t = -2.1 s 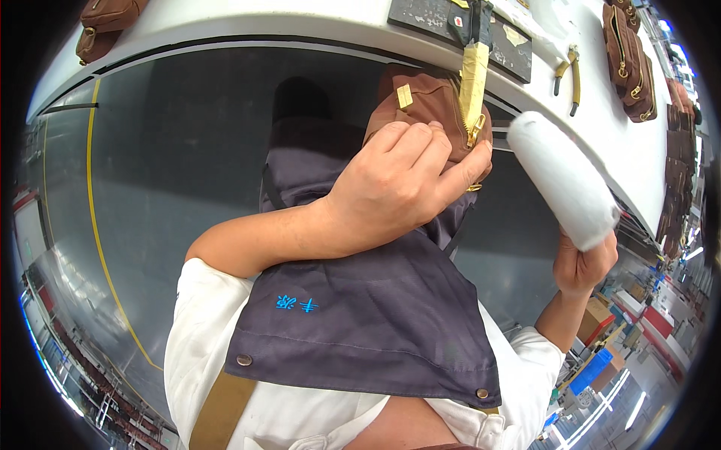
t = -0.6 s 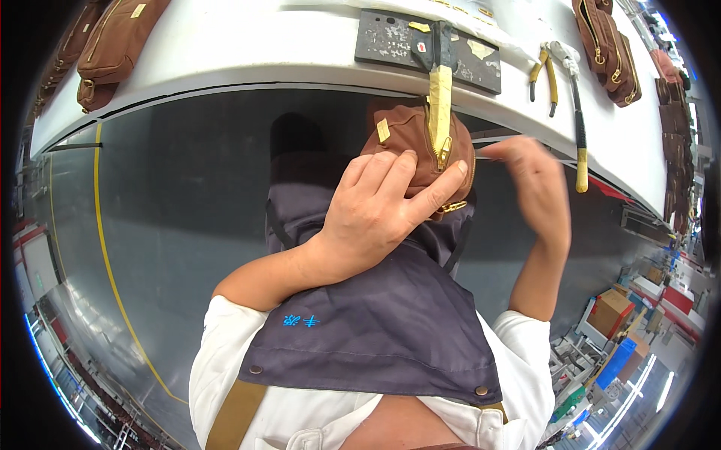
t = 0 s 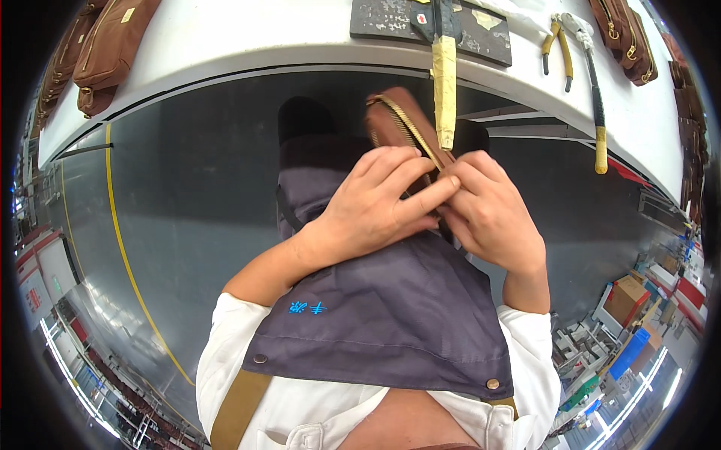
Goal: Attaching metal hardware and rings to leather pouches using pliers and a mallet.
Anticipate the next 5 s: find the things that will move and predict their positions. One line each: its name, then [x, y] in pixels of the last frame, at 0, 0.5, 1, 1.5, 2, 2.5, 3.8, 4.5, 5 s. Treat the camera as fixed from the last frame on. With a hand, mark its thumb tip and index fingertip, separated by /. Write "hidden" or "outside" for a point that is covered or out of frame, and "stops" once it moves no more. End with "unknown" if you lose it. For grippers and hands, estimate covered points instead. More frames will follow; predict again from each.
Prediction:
brown leather zip pouch: [408, 146] [407, 158] [406, 162] [408, 156] [374, 169] [362, 185] [370, 199] [380, 210] [380, 212]
yellow-handled pliers: [557, 43] [557, 43] [557, 43] [557, 43] [557, 43] [557, 43] [596, 61] [459, 188] [441, 195]
left hand: [430, 222]/[448, 183] [403, 155]/[403, 145] [394, 146]/[400, 152] [393, 133]/[386, 148] [380, 114]/[369, 83] [350, 120]/[367, 123] [366, 214]/[397, 171] [387, 226]/[423, 173] [392, 224]/[426, 170]
right hand: [446, 210]/[449, 198] [430, 157]/[439, 129] [440, 142]/[453, 141] [403, 174]/[423, 180] [411, 117]/[403, 111] [387, 139]/[373, 145] [605, 87]/[598, 82] [484, 202]/[478, 187] [477, 190]/[477, 175]

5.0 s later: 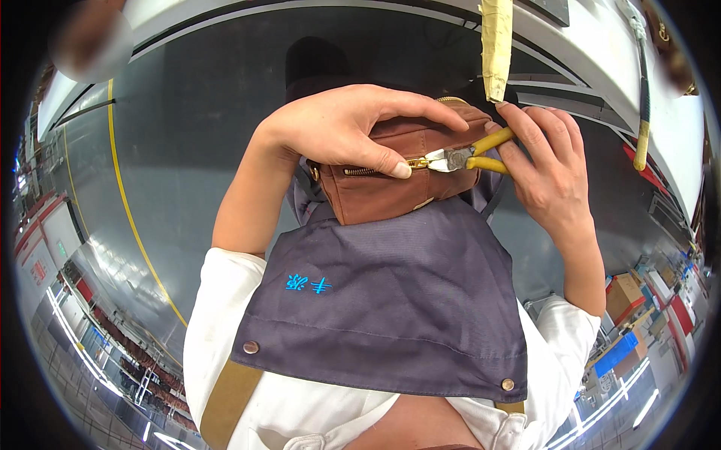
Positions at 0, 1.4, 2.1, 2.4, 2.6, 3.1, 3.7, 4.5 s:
brown leather zip pouch: [400, 169] [404, 162] [333, 148] [342, 156] [347, 160] [345, 162] [472, 115] [539, 144]
yellow-handled pliers: [471, 157] [626, 47] [628, 73] stops
left hand: [414, 185]/[457, 127] [416, 147]/[438, 133] [352, 58]/[371, 74] [358, 68]/[377, 79] [360, 77]/[381, 81] [364, 85]/[387, 82] [408, 96]/[421, 81] [491, 123]/[494, 111]
right hand: [510, 159]/[513, 142] [628, 73]/[636, 61] [382, 126]/[372, 107] [388, 125]/[384, 94] [390, 138]/[380, 106] [396, 99]/[384, 90] [492, 124]/[524, 102] [569, 151]/[603, 130]

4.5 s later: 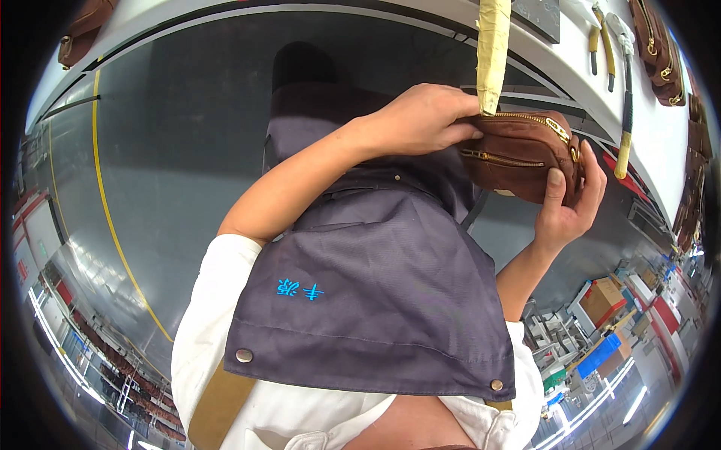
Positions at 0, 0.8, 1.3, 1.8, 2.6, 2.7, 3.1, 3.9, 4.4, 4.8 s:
brown leather zip pouch: [520, 155] [366, 130] [373, 142] [391, 132] [411, 128] [412, 131] [408, 127] [402, 118] [444, 129] [454, 124]
left hand: [474, 135]/[477, 123] [376, 55]/[387, 63] [394, 118]/[401, 74] [379, 146]/[401, 99] [403, 177]/[416, 152] [400, 179]/[413, 161] [396, 182]/[409, 154] [422, 173]/[421, 137] [442, 169]/[453, 143] [460, 119]/[468, 107]
right hand: [550, 162]/[584, 142] [416, 116]/[398, 111] [412, 138]/[427, 115] [401, 162]/[407, 148] [457, 150]/[461, 134] [457, 151]/[463, 136] [444, 150]/[454, 144] [450, 125]/[440, 142] [494, 150]/[469, 142] [513, 127]/[479, 116]

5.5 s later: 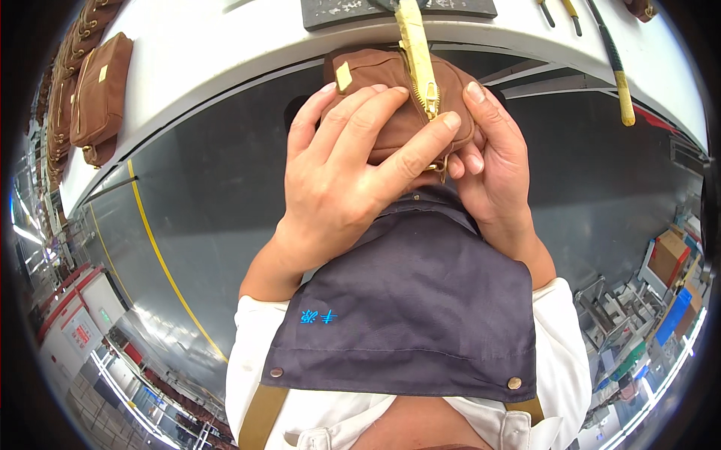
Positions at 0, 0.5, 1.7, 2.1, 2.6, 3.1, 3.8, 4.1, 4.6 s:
brown leather zip pouch: [403, 110] [403, 99] [398, 99] [400, 97] [421, 99] [429, 126] [400, 151] [396, 150] [390, 148]
white-headed mallet: [612, 47] [590, 7] [550, 101] [597, 83] [598, 7] [596, 38] stops
left hand: [416, 168]/[442, 116] [419, 149]/[453, 115] [434, 141]/[463, 108] [435, 140]/[464, 107] [419, 146]/[464, 110] [439, 219]/[468, 184] [400, 117]/[410, 112] [396, 112]/[407, 119] [387, 108]/[397, 107]
right hand: [476, 85]/[447, 89] [582, 12]/[594, 6] [575, 126]/[570, 85] [600, 119]/[609, 86] [598, 11]/outside [491, 185]/[478, 170] [436, 114]/[446, 107] [413, 147]/[424, 146] [414, 119]/[416, 99]

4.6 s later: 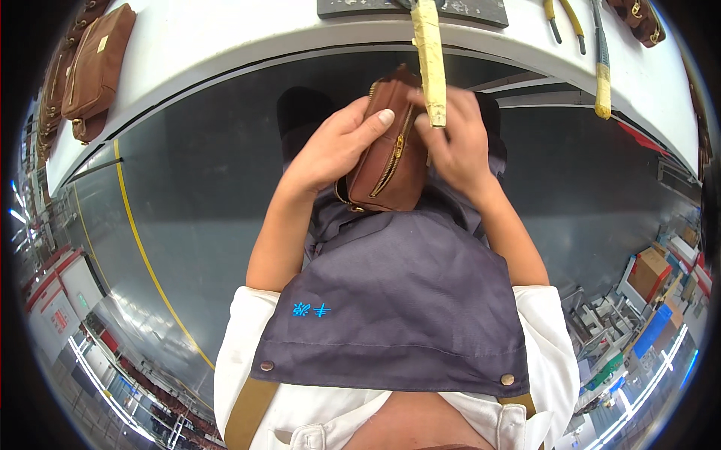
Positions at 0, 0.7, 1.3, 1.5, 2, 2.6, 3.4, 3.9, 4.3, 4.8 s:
brown leather zip pouch: [389, 146] [384, 134] [353, 167] [351, 173] [353, 170] [365, 164] [365, 173] [365, 171] [368, 169] [369, 167]
left hand: [390, 106]/[399, 107] [332, 92]/[351, 83] [325, 113]/[342, 100] [319, 108]/[343, 101] [306, 100]/[346, 108] [344, 156]/[343, 143] [353, 153]/[363, 130] [351, 154]/[362, 127] [360, 151]/[367, 126] [360, 151]/[371, 137]
right hand: [416, 120]/[419, 101] [396, 136]/[388, 150] [394, 131]/[395, 136] [389, 135]/[388, 154] [389, 135]/[388, 151] [386, 130]/[396, 95] [378, 142]/[383, 112] [404, 107]/[400, 99] [404, 112]/[396, 111] [396, 115]/[394, 113]

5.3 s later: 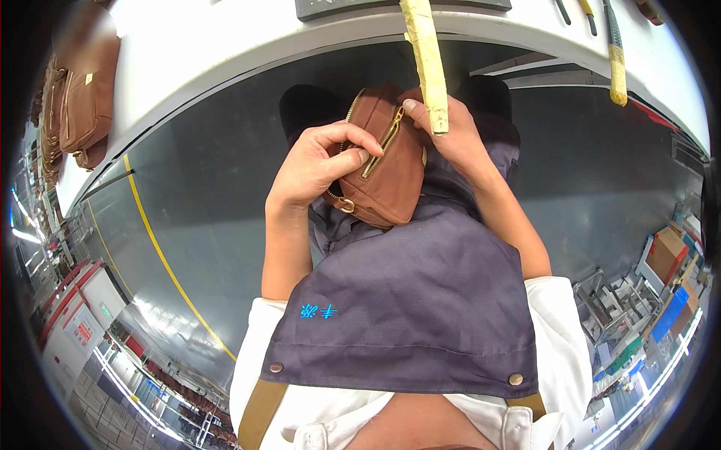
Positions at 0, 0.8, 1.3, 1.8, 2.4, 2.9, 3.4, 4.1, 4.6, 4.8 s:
brown leather zip pouch: [379, 157] [384, 155] [385, 155] [380, 156] [382, 161] [380, 167] [394, 168] [384, 185] stops
yellow-handled pliers: [578, 11] [578, 11] [578, 11] [578, 11] [578, 11] [578, 11] [578, 11] outside outside outside
left hand: [364, 155]/[376, 150] [364, 166]/[386, 154] [371, 159]/[389, 149] [371, 152]/[383, 144] [353, 112]/[367, 113] [349, 138]/[357, 132] [349, 165]/[360, 152] [349, 163]/[361, 164] [360, 162]/[383, 142] [359, 167]/[386, 126]
right hand: [405, 103]/[401, 101] [405, 109]/[402, 111] [415, 120]/[410, 113] [408, 117]/[398, 108] [407, 120]/[395, 115] [423, 114]/[416, 108] [468, 92]/[462, 83] outside outside/[569, 0] outside/[570, 8]

